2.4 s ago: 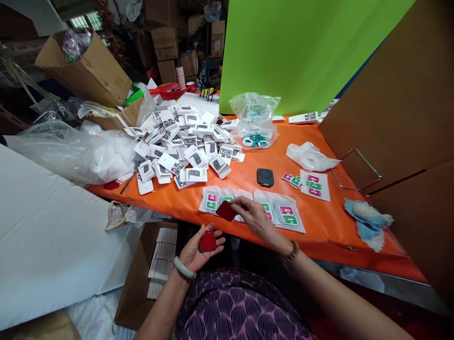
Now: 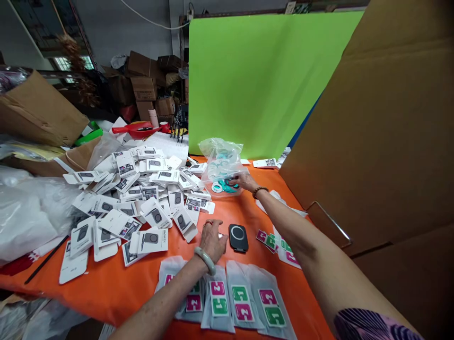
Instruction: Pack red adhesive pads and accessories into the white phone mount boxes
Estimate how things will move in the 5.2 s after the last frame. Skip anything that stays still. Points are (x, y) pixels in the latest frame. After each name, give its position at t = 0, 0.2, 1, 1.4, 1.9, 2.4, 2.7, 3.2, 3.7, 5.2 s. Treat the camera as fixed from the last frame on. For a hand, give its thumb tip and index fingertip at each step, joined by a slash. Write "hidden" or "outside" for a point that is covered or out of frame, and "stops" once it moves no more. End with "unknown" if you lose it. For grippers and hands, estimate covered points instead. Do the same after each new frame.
teal ring: hidden hidden (177, 287) (163, 292) (166, 290) stops
white ring: hidden hidden hidden hidden (184, 307) (189, 293) stops
white ring: hidden hidden hidden hidden hidden outside outside outside (214, 302) (215, 303)
teal ring: hidden hidden hidden hidden hidden hidden hidden hidden outside (240, 305)
left hand: (228, 236)/(224, 224) (217, 219)/(216, 220) outside/(148, 328) outside outside/(153, 329) outside/(168, 331) outside/(185, 331) outside/(194, 337) outside outside

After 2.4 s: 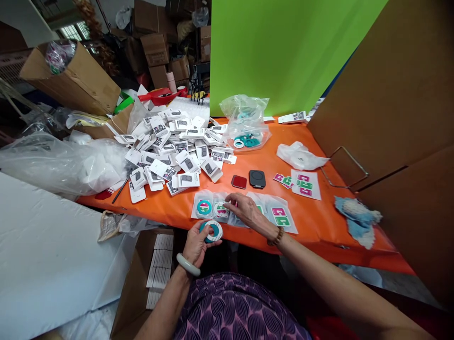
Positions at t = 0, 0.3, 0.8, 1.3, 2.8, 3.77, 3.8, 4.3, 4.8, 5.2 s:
white ring: (214, 231) (228, 229) (236, 229) (240, 212) stops
teal ring: hidden hidden hidden (229, 236) (259, 212) stops
teal ring: hidden hidden hidden hidden hidden (261, 238) (261, 238) (269, 241) (316, 214) (317, 212)
left hand: (213, 224)/(211, 221) (226, 222)/(222, 220) (235, 227)/(228, 223) (232, 232)/(224, 230) (257, 231)/(247, 231) (266, 237)/(256, 239) (267, 237)/(256, 239) (276, 238)/(265, 240) (261, 233)/(253, 235) (250, 230)/(245, 234)
right hand: (224, 206)/(225, 206) (228, 224)/(234, 226) (239, 223)/(241, 225) (243, 206)/(244, 207) (290, 212)/(293, 211) (289, 212)/(287, 212) (289, 212)/(287, 212) (276, 232)/(269, 230) (318, 206)/(317, 206) (327, 204)/(321, 203)

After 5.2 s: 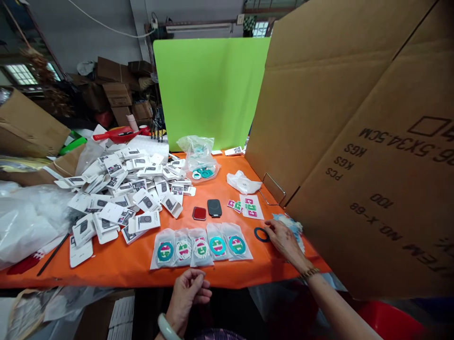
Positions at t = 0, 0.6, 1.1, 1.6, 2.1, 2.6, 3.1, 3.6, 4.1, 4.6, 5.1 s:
large printed cardboard sheet: (351, 146) (351, 146) (351, 146) (453, 79) (439, 78) (442, 71) outside (255, 169) stops
left hand: (205, 271)/(204, 275) (195, 272)/(197, 275) (204, 278)/(203, 279) (236, 315)/(229, 302) outside/(256, 327) outside/(270, 336) outside (211, 302)/(207, 297) (161, 278)/(160, 276) (154, 274)/(157, 270) (142, 284)/(146, 281)
right hand: (265, 225)/(262, 224) (226, 204)/(224, 205) (265, 226)/(260, 227) (367, 291)/(353, 287) (431, 312)/(418, 299) (391, 305)/(385, 283) (388, 302)/(387, 285) (308, 294)/(314, 288) (242, 257)/(242, 253) (214, 249)/(214, 246) (156, 229)/(152, 216)

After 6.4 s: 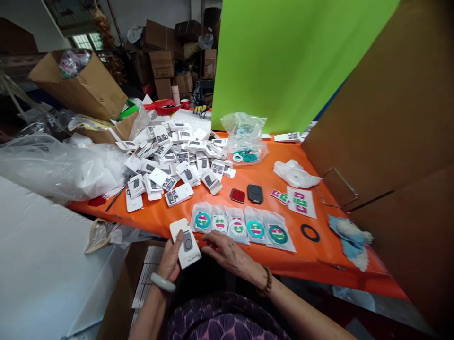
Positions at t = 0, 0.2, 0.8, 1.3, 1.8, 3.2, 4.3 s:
red adhesive pad stack: (237, 195) (237, 195) (237, 195) (237, 195) (236, 192) (195, 260) (206, 261)
white phone mount box: (186, 244) (183, 221) (182, 202) stops
left hand: (185, 230)/(189, 231) (189, 213)/(185, 212) (186, 202)/(178, 194) (205, 232)/(197, 223) (200, 238)/(193, 230) (191, 252)/(196, 249) (205, 249)/(209, 253)
right hand: (204, 249)/(201, 244) (235, 234)/(231, 230) (320, 275)/(313, 269) (255, 204)/(253, 201) (239, 200)/(239, 190) (203, 217)/(199, 213) (224, 218)/(223, 216)

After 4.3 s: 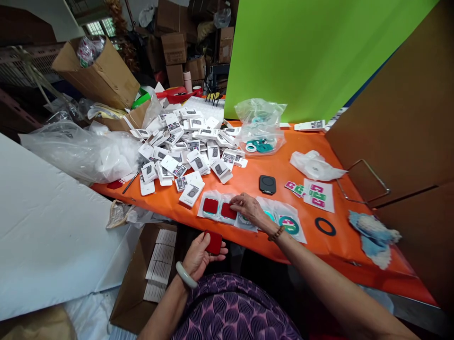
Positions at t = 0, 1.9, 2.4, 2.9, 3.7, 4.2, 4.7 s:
red adhesive pad stack: (214, 244) (247, 213) stops
red adhesive pad: hidden hidden hidden hidden (277, 226) (266, 218) (272, 219)
red adhesive pad: hidden hidden hidden hidden (251, 257) (245, 261) (289, 245)
left hand: (213, 232)/(217, 237) (266, 274)/(261, 268) (266, 280)/(263, 272) (293, 289)/(282, 282) (257, 256)/(250, 251) (251, 258)/(242, 256) (276, 260)/(264, 259)

